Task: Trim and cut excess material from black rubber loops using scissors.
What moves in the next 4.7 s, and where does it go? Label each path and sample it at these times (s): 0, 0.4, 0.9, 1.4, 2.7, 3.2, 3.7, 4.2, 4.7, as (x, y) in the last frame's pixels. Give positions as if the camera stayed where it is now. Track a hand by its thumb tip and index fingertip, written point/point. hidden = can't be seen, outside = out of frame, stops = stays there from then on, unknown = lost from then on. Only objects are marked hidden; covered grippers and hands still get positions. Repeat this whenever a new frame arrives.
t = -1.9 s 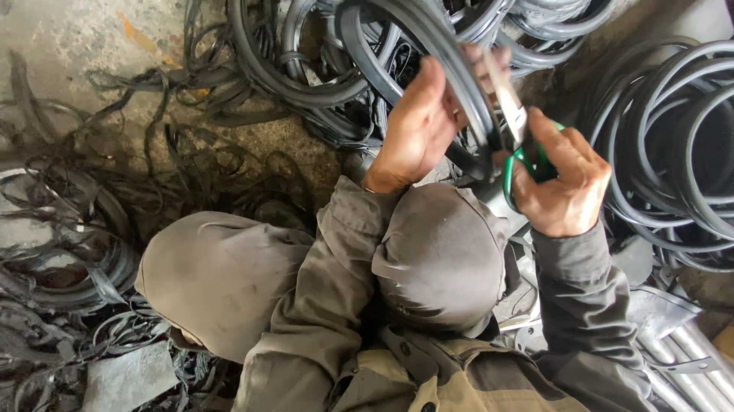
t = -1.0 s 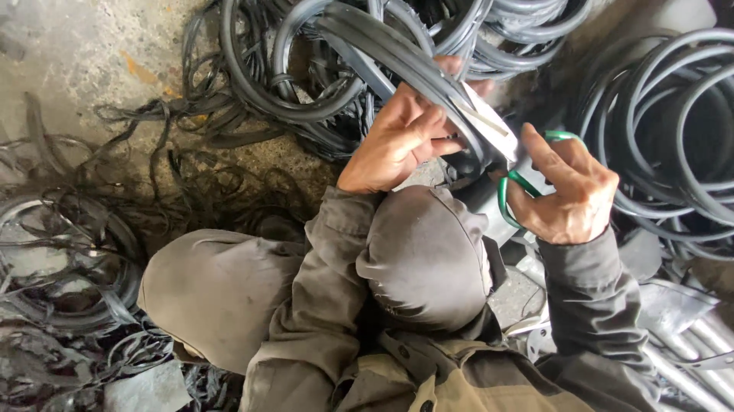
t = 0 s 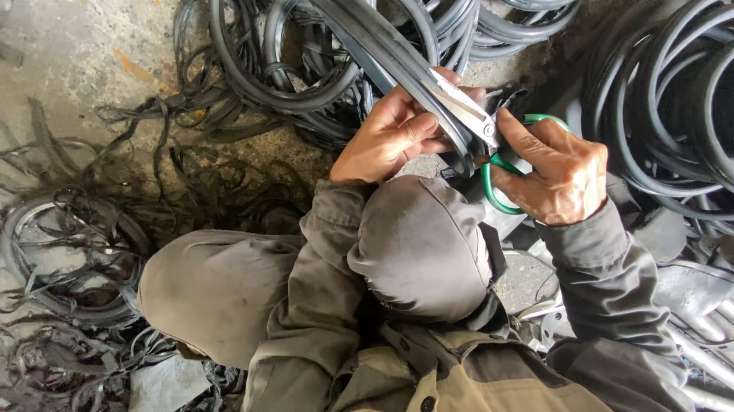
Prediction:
green-handled scissors: (491, 135) (509, 125) (498, 139) (517, 170) hidden hidden (712, 145) (550, 130) hidden
black rubber loop: (392, 69) (402, 74) (402, 77) (411, 105) hidden hidden hidden hidden hidden
black rubber loop: (294, 27) (294, 27) (294, 27) (294, 27) (294, 27) (292, 25) (299, 25) (280, 25) outside
left hand: (432, 112)/(454, 75) (432, 114)/(449, 78) (441, 119)/(460, 83) (413, 112)/(426, 54) (317, 19)/(331, 16) (285, 81)/(292, 84) (294, 95)/(288, 115) (250, 106)/(269, 106) (287, 60)/(307, 52)
right hand: (488, 164)/(504, 112) (495, 150)/(519, 99) (491, 166)/(509, 112) (501, 187)/(520, 148) (687, 113)/(682, 135) (689, 103)/(704, 114) (683, 140)/(733, 123) (547, 153)/(560, 130) (473, 149)/(475, 121)

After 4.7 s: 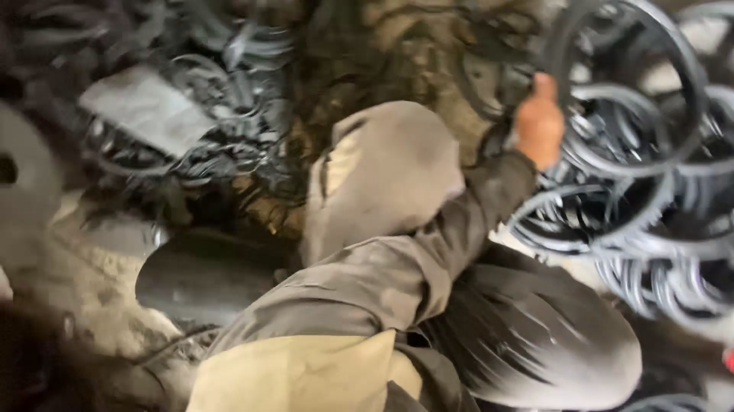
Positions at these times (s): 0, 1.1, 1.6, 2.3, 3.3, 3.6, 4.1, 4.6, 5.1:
green-handled scissors: hidden (604, 283) (605, 234) (634, 275) (584, 267) (591, 264) (595, 260) (599, 257) (604, 258)
black rubber loop: (624, 82) (604, 174) (592, 167) (625, 166) (592, 177) (596, 181) (589, 183) (583, 183) (584, 187)
left hand: (546, 83)/(546, 92) (624, 78)/(671, 128) (592, 108)/(622, 149) (606, 103)/(647, 158) (584, 112)/(616, 156) (591, 131)/(617, 168) (584, 129)/(612, 170) (584, 141)/(608, 175) (585, 142)/(611, 174)
right hand: (547, 273)/(574, 261) (577, 279)/(632, 263) (573, 235)/(617, 220) (590, 269)/(663, 267) (559, 274)/(598, 259) (562, 271)/(600, 259) (568, 266)/(615, 252) (572, 265)/(617, 251) (577, 268)/(624, 256)

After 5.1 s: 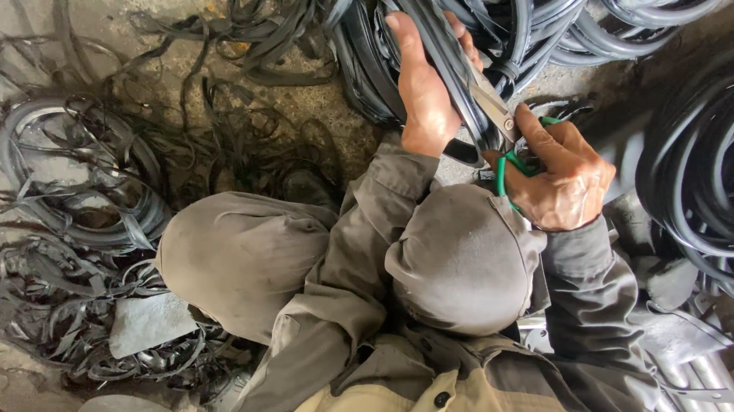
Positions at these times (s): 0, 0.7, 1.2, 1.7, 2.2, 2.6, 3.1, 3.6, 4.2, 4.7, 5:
green-handled scissors: (508, 127) (506, 120) (506, 125) (516, 146) (502, 137) (505, 134) (508, 131) (517, 124) (523, 117) (539, 120) (540, 142)
black rubber loop: (436, 69) (439, 68) (435, 60) (409, 45) (412, 52) (421, 55) (429, 56) (440, 55) (449, 56) (462, 58) (423, 55)
left hand: (390, 28)/(453, 28) (399, 28)/(462, 38) (358, 8)/(420, 2) (343, 25)/(423, 3) (352, 26)/(420, 16) (371, 24)/(441, 22) (382, 21)/(449, 26) (397, 20)/(461, 22) (416, 22)/(478, 34) (466, 18)/(502, 10) (434, 20)/(477, 17)
right hand: (491, 157)/(523, 109) (482, 149)/(516, 102) (488, 156)/(513, 111) (495, 169)/(508, 158) (480, 160)/(514, 110) (486, 154)/(517, 106) (488, 148)/(517, 104) (499, 143)/(528, 96) (501, 137)/(533, 92) (516, 146)/(555, 103) (515, 156)/(553, 114)

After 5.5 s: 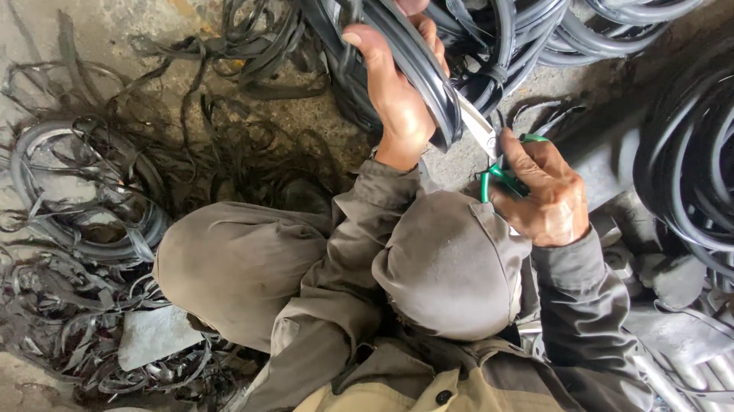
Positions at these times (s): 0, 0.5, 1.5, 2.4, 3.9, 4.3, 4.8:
green-handled scissors: (494, 149) (490, 146) (479, 127) (500, 122) (524, 118) (520, 159) (495, 158)
black rubber loop: (392, 59) (399, 61) (411, 64) (445, 66) (448, 34) (401, 62) (413, 71)
left hand: (350, 52)/(425, 34) (356, 50)/(432, 24) (373, 43)/(446, 29) (430, 39)/(470, 45) outside (382, 39)/(456, 26) (359, 58)/(432, 39)
right hand: (485, 187)/(505, 132) (485, 178)/(500, 131) (467, 159)/(490, 110) (485, 152)/(509, 106) (521, 157)/(517, 127) (515, 190)/(533, 159) (494, 185)/(507, 145)

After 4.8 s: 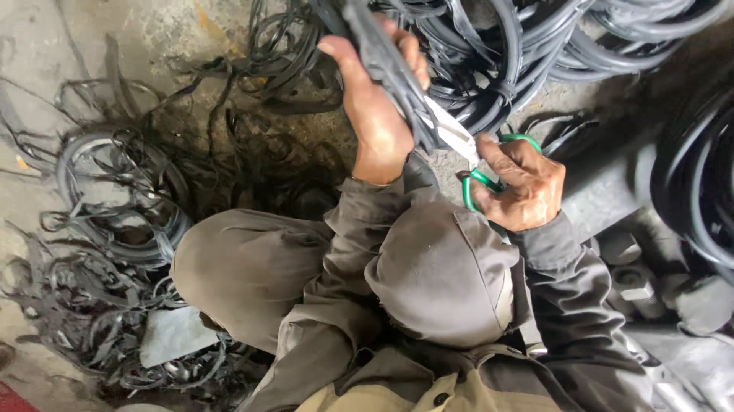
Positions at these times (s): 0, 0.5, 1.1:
green-handled scissors: (473, 151) (459, 145) (449, 144)
black rubber loop: (378, 66) (385, 76) (386, 80)
right hand: (475, 178)/(482, 137) (461, 172)/(468, 130) (449, 177)/(458, 128)

